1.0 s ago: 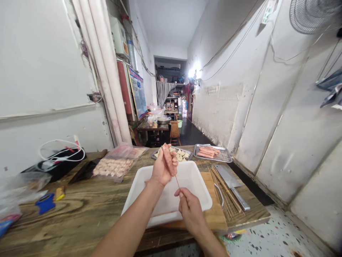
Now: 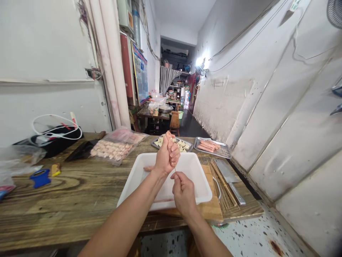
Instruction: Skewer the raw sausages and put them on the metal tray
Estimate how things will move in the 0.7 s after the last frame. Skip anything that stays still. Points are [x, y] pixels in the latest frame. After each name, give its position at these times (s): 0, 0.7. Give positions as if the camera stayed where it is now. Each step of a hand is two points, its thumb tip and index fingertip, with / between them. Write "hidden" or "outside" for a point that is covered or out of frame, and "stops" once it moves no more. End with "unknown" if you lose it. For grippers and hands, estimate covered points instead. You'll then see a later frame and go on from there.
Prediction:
raw pink sausage: [170, 143] [172, 157]

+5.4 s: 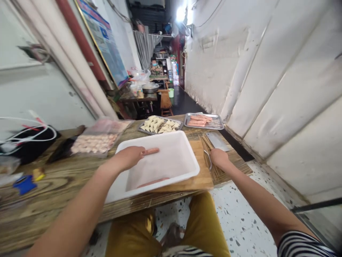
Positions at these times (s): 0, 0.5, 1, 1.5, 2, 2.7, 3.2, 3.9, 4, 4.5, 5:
raw pink sausage: [150, 151] [152, 151] [155, 142] [149, 137] [145, 139] stops
bamboo skewer: hidden [212, 154] [216, 161] [168, 183] [163, 181] [162, 180] [159, 179] [158, 180] [158, 182] [157, 185] [155, 186]
left hand: [148, 152]/[148, 154] [159, 149]/[149, 155] [161, 141]/[158, 145] [141, 129]/[149, 132] [138, 127]/[147, 127] [131, 123]/[144, 126] [129, 124]/[143, 125] [128, 123]/[142, 126] [129, 122]/[143, 127] [131, 122]/[144, 123] [132, 123]/[145, 127]
right hand: [207, 156]/[210, 153] [211, 155]/[214, 158] [212, 154]/[213, 155] [168, 188]/[170, 199] [169, 193]/[162, 183] [170, 194]/[162, 183] [166, 193]/[159, 183] [162, 191]/[155, 193] [161, 191]/[155, 195] [158, 192]/[152, 197] [155, 192]/[149, 198]

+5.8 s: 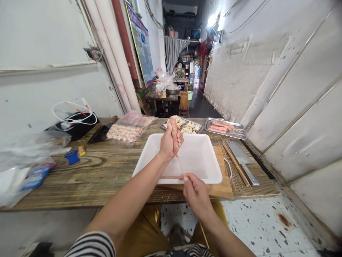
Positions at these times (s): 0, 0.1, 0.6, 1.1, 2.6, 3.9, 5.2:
bamboo skewer: [184, 178] [184, 171] [183, 174] [181, 174] [182, 165] [179, 161] [182, 160]
right hand: [184, 177]/[178, 179] [184, 172]/[178, 173] [181, 169]/[175, 173] [180, 166]/[172, 170] [184, 168]/[176, 169] [181, 163]/[174, 165] [182, 158]/[178, 157]

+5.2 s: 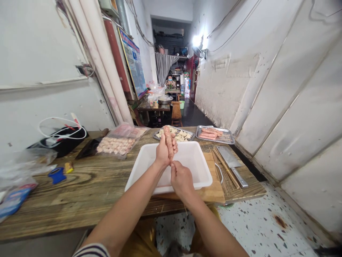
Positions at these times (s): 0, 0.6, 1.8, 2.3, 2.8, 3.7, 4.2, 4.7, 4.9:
left hand: [163, 131]/[174, 135] [160, 133]/[169, 137] [161, 130]/[168, 139] [162, 131]/[170, 139] [161, 133]/[169, 132] [160, 134]/[167, 134] [160, 133]/[166, 137] stops
right hand: [174, 165]/[170, 165] [174, 171]/[167, 172] [171, 170]/[166, 169] [171, 167]/[167, 166] [177, 172]/[171, 171] [176, 173]/[171, 176] [176, 173]/[169, 177] [174, 174]/[167, 177] [174, 173]/[167, 175]

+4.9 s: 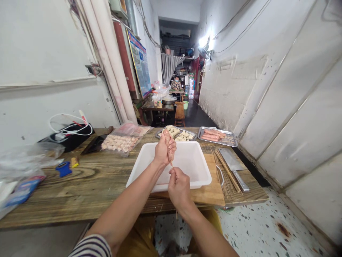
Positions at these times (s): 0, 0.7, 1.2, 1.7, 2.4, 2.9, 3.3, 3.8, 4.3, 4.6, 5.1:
raw pink sausage: [168, 146] [170, 145] [171, 146] [170, 150] [172, 150] [176, 150] [174, 153] [175, 154] [177, 154] stops
bamboo skewer: [172, 167] [171, 165] [174, 164] [177, 170] [177, 170] [182, 170] [181, 174] stops
left hand: [164, 131]/[169, 137] [165, 131]/[171, 138] [167, 131]/[173, 134] [165, 131]/[170, 134] [169, 132]/[175, 137] [175, 135]/[176, 137] [171, 133]/[176, 134] [174, 136]/[178, 133] [177, 137]/[179, 135] [177, 135]/[179, 134] [177, 134]/[180, 134]
right hand: [174, 173]/[167, 175] [173, 167]/[167, 169] [175, 166]/[171, 166] [178, 175]/[172, 177] [178, 176]/[173, 182] [182, 176]/[177, 179] [181, 180]/[175, 185] [179, 182]/[173, 188] [180, 180]/[174, 188] [179, 178]/[174, 185] [179, 178]/[173, 184]

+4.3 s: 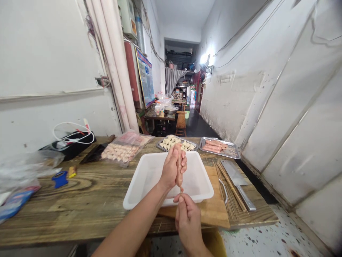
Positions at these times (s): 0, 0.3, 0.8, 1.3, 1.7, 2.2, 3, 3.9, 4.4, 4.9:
raw pink sausage: [178, 167] [179, 166] [179, 165] [180, 163] [179, 160] [170, 163] [174, 169] [172, 175] [170, 158] [167, 157]
bamboo skewer: [181, 191] [181, 190] [181, 189] [182, 186] [183, 182] [175, 183] [178, 192] [176, 203] [175, 182] [171, 184]
left hand: [179, 149]/[181, 147] [179, 148]/[181, 146] [179, 147]/[182, 146] [180, 146]/[183, 146] [176, 144]/[182, 142] [168, 144]/[172, 147] [172, 148]/[177, 152] [173, 148]/[173, 151] [165, 146]/[174, 147] [162, 147]/[171, 149]
right hand: [181, 197]/[174, 206] [180, 195]/[174, 202] [180, 194]/[174, 201] [181, 191]/[175, 197] [186, 184]/[181, 191] [174, 188]/[168, 191] [177, 197]/[171, 203] [177, 209]/[170, 216] [176, 187]/[169, 190] [172, 189]/[166, 197]

